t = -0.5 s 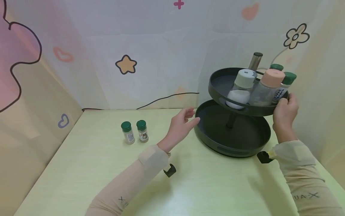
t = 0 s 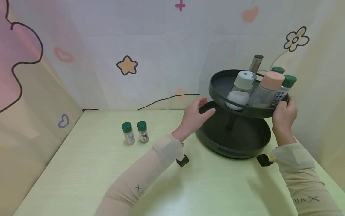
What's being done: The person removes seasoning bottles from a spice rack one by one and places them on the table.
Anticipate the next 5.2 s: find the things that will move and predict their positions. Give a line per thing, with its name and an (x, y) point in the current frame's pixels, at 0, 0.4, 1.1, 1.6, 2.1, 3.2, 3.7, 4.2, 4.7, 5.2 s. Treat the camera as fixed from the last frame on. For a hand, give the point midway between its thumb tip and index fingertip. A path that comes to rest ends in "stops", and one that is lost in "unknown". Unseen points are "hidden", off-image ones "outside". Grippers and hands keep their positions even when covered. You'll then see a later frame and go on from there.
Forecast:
glass shaker with pale blue cap: (240, 91) (240, 91) (240, 91) (242, 90) (242, 90) (242, 90) (243, 87) (244, 80) (241, 75) (238, 76)
left hand: (209, 104) (221, 97) (230, 92) (235, 92) (238, 93) (238, 94) (238, 92) (240, 84) (239, 80) (235, 81)

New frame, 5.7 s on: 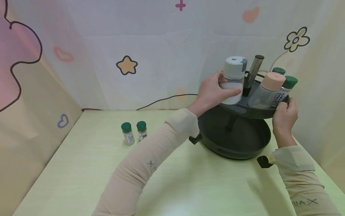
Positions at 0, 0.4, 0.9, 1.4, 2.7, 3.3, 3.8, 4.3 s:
glass shaker with pale blue cap: (232, 80) (226, 86) (216, 94) (205, 106) (179, 127) (169, 129) (164, 130) (161, 131)
left hand: (231, 85) (224, 91) (216, 99) (205, 109) (180, 126) (171, 127) (166, 128) (164, 130)

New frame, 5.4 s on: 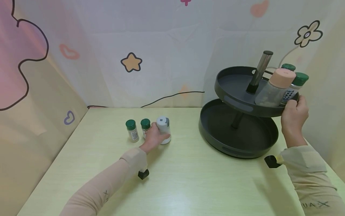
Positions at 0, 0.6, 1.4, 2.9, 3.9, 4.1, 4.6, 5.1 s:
left hand: (166, 128) (165, 127) (166, 125) (173, 127) (186, 122) (190, 120) (203, 113) (214, 106)

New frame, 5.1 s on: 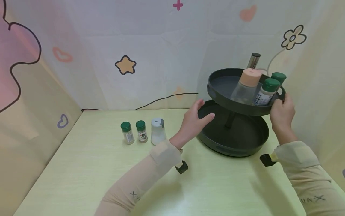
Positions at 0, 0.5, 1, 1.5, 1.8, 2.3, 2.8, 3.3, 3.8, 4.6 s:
clear shaker with pink cap: (246, 87) (246, 87) (246, 87) (246, 87) (246, 87) (246, 87) (241, 85) (241, 85) (241, 85) (240, 76)
left hand: (207, 106) (213, 103) (220, 95) (229, 89) (230, 88) (234, 88) (237, 88) (240, 90) (240, 91) (240, 81)

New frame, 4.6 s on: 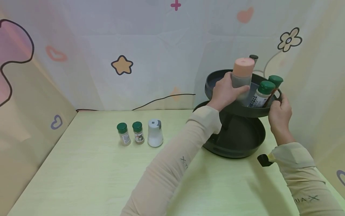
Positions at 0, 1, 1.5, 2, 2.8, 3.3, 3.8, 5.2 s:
clear shaker with pink cap: (241, 79) (235, 78) (218, 87) (204, 103) (186, 124) (182, 129) (178, 132) (175, 133)
left hand: (238, 83) (234, 83) (219, 90) (205, 104) (188, 123) (183, 130) (180, 132) (176, 132)

